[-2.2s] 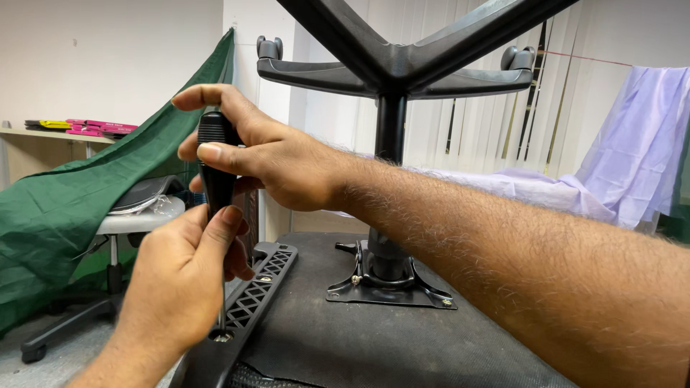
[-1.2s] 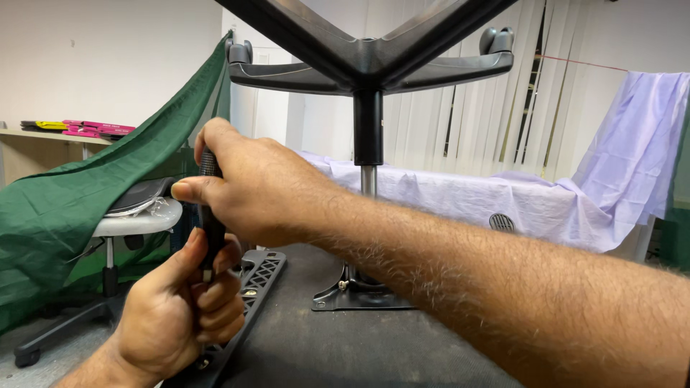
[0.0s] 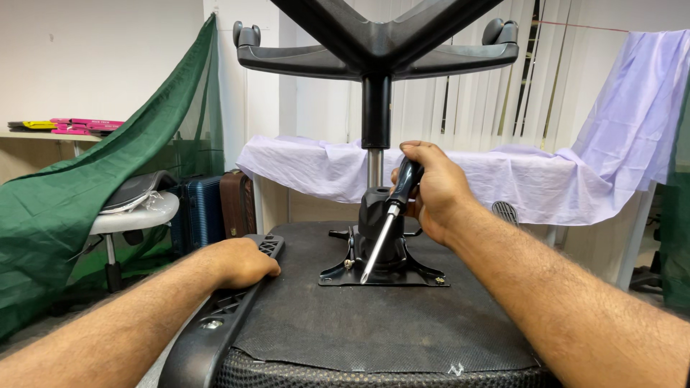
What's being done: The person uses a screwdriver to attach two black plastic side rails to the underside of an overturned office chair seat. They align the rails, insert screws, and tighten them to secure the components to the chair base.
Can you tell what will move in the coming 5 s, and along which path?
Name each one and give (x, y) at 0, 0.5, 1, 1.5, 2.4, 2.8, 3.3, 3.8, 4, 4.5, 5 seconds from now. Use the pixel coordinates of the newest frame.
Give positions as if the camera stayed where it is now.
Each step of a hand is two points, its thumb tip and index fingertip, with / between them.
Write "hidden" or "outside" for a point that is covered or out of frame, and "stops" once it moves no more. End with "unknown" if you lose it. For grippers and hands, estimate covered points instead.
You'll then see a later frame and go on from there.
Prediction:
black-handled screwdriver: (398, 202) (416, 197) (422, 198) (422, 201) (423, 208) (422, 209) (423, 206) (423, 207) (423, 209) stops
left hand: (276, 272)/(257, 274) (330, 253)/(331, 234) (348, 262)/(337, 253) (260, 203)/(272, 212) (278, 214)/(267, 223) (289, 227)/(269, 228) (273, 211)/(274, 211) (283, 223)/(272, 225) (284, 220)/(273, 226) (286, 227)/(272, 226) (282, 224)/(268, 221)
right hand: (411, 150)/(401, 150) (436, 148)/(423, 151) (442, 148)/(428, 149) (439, 151)/(425, 149) (434, 151)/(418, 150) stops

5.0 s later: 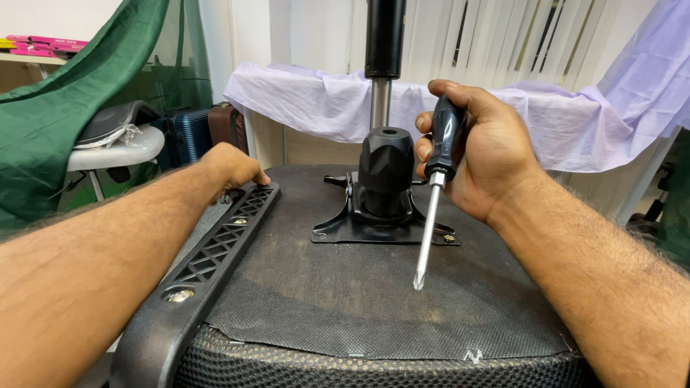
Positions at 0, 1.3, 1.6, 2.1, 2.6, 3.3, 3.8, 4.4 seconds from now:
black-handled screwdriver: (439, 171) (396, 183) (307, 121) (272, 126) (264, 130) stops
left hand: (268, 179)/(253, 175) (250, 190)/(259, 195) (248, 190)/(261, 188) (252, 196)/(251, 181) (247, 198)/(247, 190) (248, 194)/(247, 188) stops
right hand: (458, 88)/(432, 87) (415, 83)/(397, 83) (314, 46)/(326, 31) (265, 82)/(271, 58) (263, 82)/(268, 62) (266, 86)/(271, 65) (259, 89)/(266, 68) (257, 70)/(269, 77)

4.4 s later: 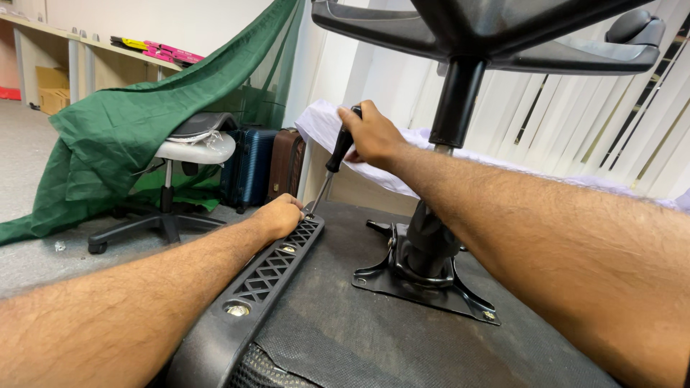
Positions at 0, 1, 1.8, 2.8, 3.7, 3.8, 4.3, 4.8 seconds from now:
left hand: (302, 214)/(299, 208) (342, 161)/(333, 157) (343, 162)/(331, 158) (328, 154)/(334, 163) (321, 232)/(300, 227) (321, 233)/(300, 229) (336, 163)/(311, 150) (336, 152)/(328, 154)
right hand: (341, 114)/(349, 121) (335, 113)/(339, 101) (326, 123)/(341, 111) (321, 124)/(324, 109) (334, 120)/(335, 105) (334, 122)/(334, 101) (328, 123)/(336, 105) (340, 115)/(335, 104)

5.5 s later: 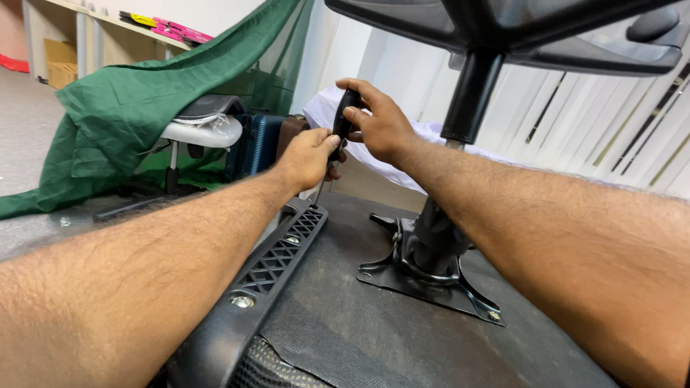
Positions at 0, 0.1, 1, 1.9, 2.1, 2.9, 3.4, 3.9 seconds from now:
black-handled screwdriver: (335, 150) (337, 148) (341, 155) (432, 247) (427, 293) (424, 305) stops
left hand: (340, 136)/(345, 147) (344, 141)/(343, 149) (345, 144)/(353, 162) (412, 260)/(421, 242) (420, 306)/(426, 282) (412, 319)/(416, 296) stops
right hand: (349, 110)/(343, 85) (349, 110)/(341, 90) (346, 122)/(361, 116) (455, 269)/(476, 235) (465, 332)/(467, 294) (483, 381)/(497, 334) outside unknown

